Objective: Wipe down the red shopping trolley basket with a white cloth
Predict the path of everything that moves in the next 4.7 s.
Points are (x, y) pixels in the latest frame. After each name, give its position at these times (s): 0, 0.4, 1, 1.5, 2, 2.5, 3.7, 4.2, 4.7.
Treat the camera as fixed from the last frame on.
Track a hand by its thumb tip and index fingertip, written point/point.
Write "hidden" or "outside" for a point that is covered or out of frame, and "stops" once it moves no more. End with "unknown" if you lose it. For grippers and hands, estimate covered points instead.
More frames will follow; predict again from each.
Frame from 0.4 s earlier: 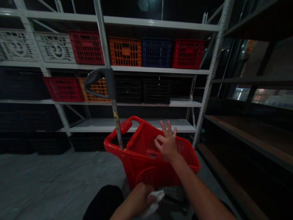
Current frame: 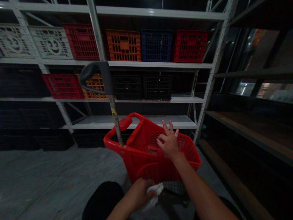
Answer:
red shopping trolley: (153, 152) (153, 152) (153, 152) (153, 152) (153, 152) (159, 146) (162, 140) (161, 140) (160, 141)
white cloth: (154, 194) (154, 188) (168, 199) (167, 187) (182, 160) (149, 151) (166, 143) (168, 144) (165, 144)
left hand: (155, 194)/(156, 192) (158, 179)/(158, 184) (170, 197)/(171, 201) (162, 176)/(162, 181) (130, 154)/(124, 148) (132, 140)/(126, 143) (143, 137)/(138, 139) (141, 136)/(136, 139) (139, 135)/(133, 136)
right hand: (159, 138)/(159, 141) (156, 177)/(154, 163) (171, 178)/(173, 188) (170, 186)/(167, 178) (184, 156)/(183, 151) (153, 156)/(148, 148) (167, 147)/(163, 143) (170, 149)/(165, 144) (167, 150)/(163, 144)

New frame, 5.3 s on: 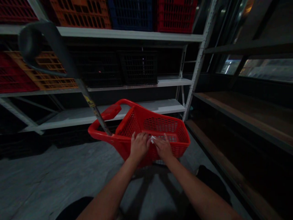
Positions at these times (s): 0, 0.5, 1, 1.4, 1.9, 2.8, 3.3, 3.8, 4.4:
red shopping trolley: (147, 131) (147, 136) (144, 134) (141, 132) (140, 131) (135, 131) (135, 131) (134, 130) (131, 133)
white cloth: (153, 139) (172, 145) (169, 146) (152, 141) (159, 150) (151, 152) (147, 154) (159, 143) (157, 145)
left hand: (149, 140)/(148, 137) (144, 136)/(141, 139) (137, 132)/(134, 133) (134, 130)/(132, 133) (139, 134)/(138, 134) (140, 145)/(140, 149) (139, 146)/(138, 149) (147, 148)/(145, 151) (149, 155)/(145, 159)
right hand: (156, 143)/(151, 139) (174, 149)/(169, 145) (172, 151)/(167, 147) (155, 146)/(150, 143) (163, 154)/(158, 151) (154, 156)/(150, 154) (146, 161)/(142, 159) (160, 147)/(156, 145) (158, 151)/(153, 147)

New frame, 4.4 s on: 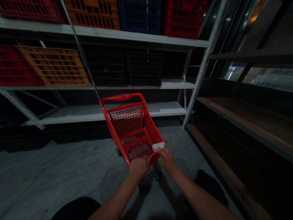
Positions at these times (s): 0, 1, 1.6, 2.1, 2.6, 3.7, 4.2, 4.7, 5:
red shopping trolley: (133, 133) (136, 134) (141, 131) (140, 133) (140, 137) (144, 133) (143, 134) (141, 135) (140, 137)
white cloth: (158, 147) (149, 157) (151, 153) (150, 147) (152, 140) (140, 146) (159, 129) (163, 125) (151, 134)
left hand: (151, 157)/(146, 161) (131, 164)/(127, 167) (146, 157)/(147, 159) (145, 160)/(146, 161) (134, 168)/(134, 173) (136, 151)/(133, 150) (134, 151)/(130, 155) (127, 151)/(124, 155) (123, 153)/(119, 157)
right hand: (160, 153)/(154, 149) (154, 164)/(147, 164) (152, 160)/(147, 158) (153, 151)/(148, 149) (155, 142)/(150, 138) (138, 153)/(134, 148) (160, 132)/(156, 130) (163, 129)/(160, 126) (152, 139)/(148, 137)

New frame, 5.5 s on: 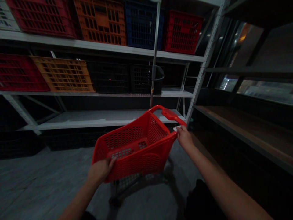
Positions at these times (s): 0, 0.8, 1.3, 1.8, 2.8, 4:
red shopping trolley: (137, 148) (133, 144) (133, 143) (132, 143) (130, 147) (130, 145)
white cloth: (177, 128) (167, 135) (166, 137) (159, 136) (158, 141) (185, 133)
left hand: (116, 158)/(111, 165) (143, 143)/(138, 147) (142, 144)/(137, 148) (141, 144)/(136, 149) (134, 148)/(129, 151) (154, 141)/(153, 144)
right hand: (178, 130)/(175, 128) (169, 141)/(165, 139) (167, 143)/(164, 141) (160, 143)/(155, 136) (161, 140)/(159, 142) (183, 143)/(180, 138)

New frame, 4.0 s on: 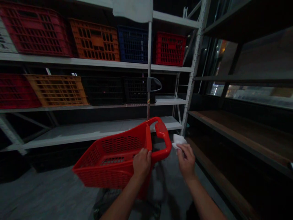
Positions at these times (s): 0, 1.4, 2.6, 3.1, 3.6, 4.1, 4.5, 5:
red shopping trolley: (125, 159) (133, 149) (135, 145) (134, 148) (136, 150) (141, 150) stops
white cloth: (179, 142) (159, 138) (147, 138) (139, 149) (142, 140) (165, 144) (150, 155) (160, 147)
left hand: (149, 152)/(149, 155) (129, 151)/(133, 150) (146, 151)/(141, 155) (136, 156)/(132, 161) (133, 155)/(129, 162) (132, 153)/(128, 160) (131, 155)/(126, 159) (127, 157)/(125, 159)
right hand: (177, 152)/(174, 147) (163, 142)/(159, 141) (150, 136)/(148, 138) (143, 144)/(140, 147) (141, 148)/(138, 149) (166, 151)/(163, 147) (152, 162)/(147, 161) (164, 155)/(158, 152)

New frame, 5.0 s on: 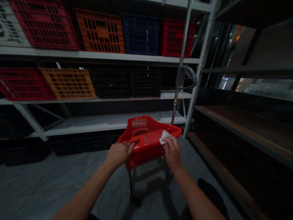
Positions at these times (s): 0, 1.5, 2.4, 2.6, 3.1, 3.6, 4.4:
white cloth: (164, 137) (157, 137) (162, 145) (147, 144) (175, 132) (148, 140) (161, 140)
left hand: (134, 145)/(131, 147) (135, 135)/(129, 140) (128, 136)/(123, 139) (128, 136)/(123, 139) (126, 136)/(122, 138) (125, 136)/(121, 138) (119, 135)/(120, 135)
right hand: (168, 144)/(163, 141) (156, 137)/(156, 139) (165, 152)/(162, 151) (150, 152)/(145, 149) (176, 136)/(175, 135) (150, 139)/(149, 140) (169, 139)/(165, 138)

